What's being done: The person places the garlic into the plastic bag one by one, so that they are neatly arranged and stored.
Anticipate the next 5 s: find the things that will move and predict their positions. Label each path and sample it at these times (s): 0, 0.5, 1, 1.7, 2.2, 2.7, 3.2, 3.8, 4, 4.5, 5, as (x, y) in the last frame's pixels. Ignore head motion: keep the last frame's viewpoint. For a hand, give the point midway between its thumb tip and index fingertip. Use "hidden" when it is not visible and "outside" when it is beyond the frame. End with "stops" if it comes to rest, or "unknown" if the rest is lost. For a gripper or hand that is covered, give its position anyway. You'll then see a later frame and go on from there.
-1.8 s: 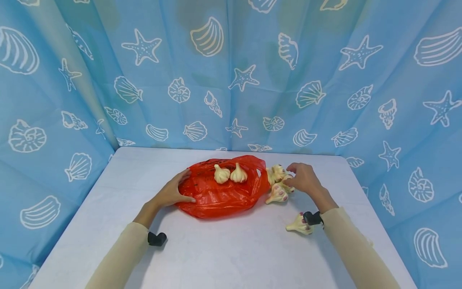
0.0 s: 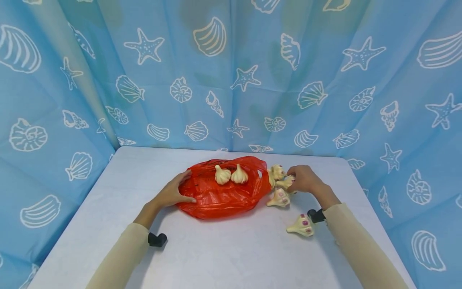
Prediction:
cream garlic bulb: (287, 182) (290, 178) (289, 177) (287, 171) (281, 164) (265, 160) (244, 152) (228, 147) (221, 149) (207, 166) (204, 172)
right hand: (288, 182) (291, 180) (289, 178) (283, 171) (277, 164) (263, 159) (243, 152) (226, 147) (220, 150) (207, 163) (205, 169)

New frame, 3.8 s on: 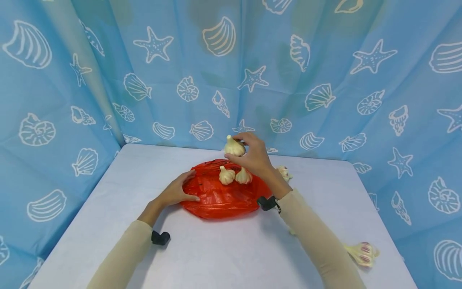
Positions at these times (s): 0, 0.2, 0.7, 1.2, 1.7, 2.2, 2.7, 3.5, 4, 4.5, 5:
cream garlic bulb: (234, 147) (227, 149) (212, 165) (209, 171) (208, 177) (211, 177) (212, 176) stops
right hand: (232, 148) (226, 150) (212, 163) (210, 169) (211, 173) (212, 174) (214, 172) (216, 172) (217, 167) (234, 154) (258, 151)

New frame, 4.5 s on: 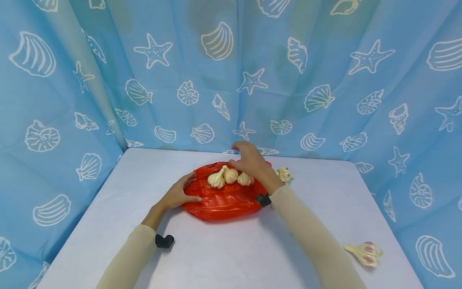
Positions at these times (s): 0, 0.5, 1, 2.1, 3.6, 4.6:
cream garlic bulb: (277, 182) (277, 182) (277, 182) (278, 179) (277, 179) (279, 173)
right hand: (234, 155) (258, 152) (275, 157) (277, 174) (272, 182) (278, 175)

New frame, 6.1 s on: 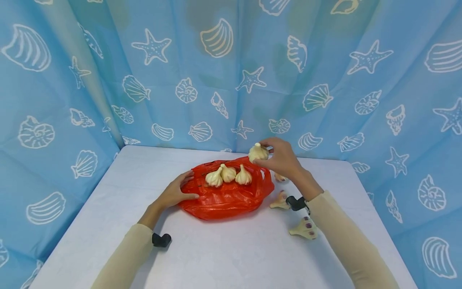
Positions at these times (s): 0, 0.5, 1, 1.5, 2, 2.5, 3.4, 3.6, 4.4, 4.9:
cream garlic bulb: (258, 153) (240, 150) (219, 155) (202, 166) (199, 173) (198, 175) (203, 178) stops
right hand: (257, 153) (240, 151) (219, 155) (205, 165) (202, 171) (200, 172) (206, 175) stops

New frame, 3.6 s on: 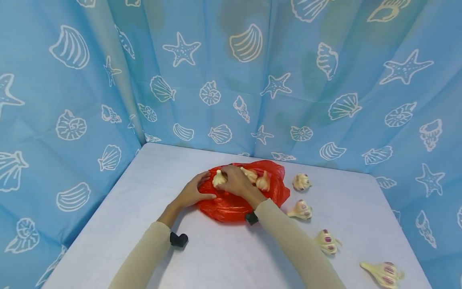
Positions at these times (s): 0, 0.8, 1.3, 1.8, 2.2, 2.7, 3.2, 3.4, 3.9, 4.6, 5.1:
right hand: (223, 177) (223, 177) (222, 177) (224, 176) (235, 168) (269, 161) (308, 176) (321, 188) (353, 226) (373, 265) (375, 268)

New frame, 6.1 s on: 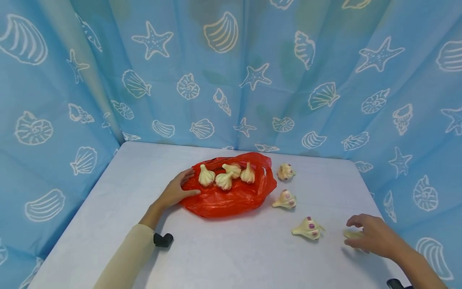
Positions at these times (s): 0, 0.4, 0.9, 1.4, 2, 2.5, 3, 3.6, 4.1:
purple-striped long-stemmed garlic bulb: (356, 238) (359, 239) (357, 240) (357, 232) (353, 230) (353, 233) (350, 226) (327, 206) (302, 188)
right hand: (343, 230) (354, 238) (351, 238) (350, 230) (346, 223) (343, 227) (342, 219) (321, 199) (298, 182)

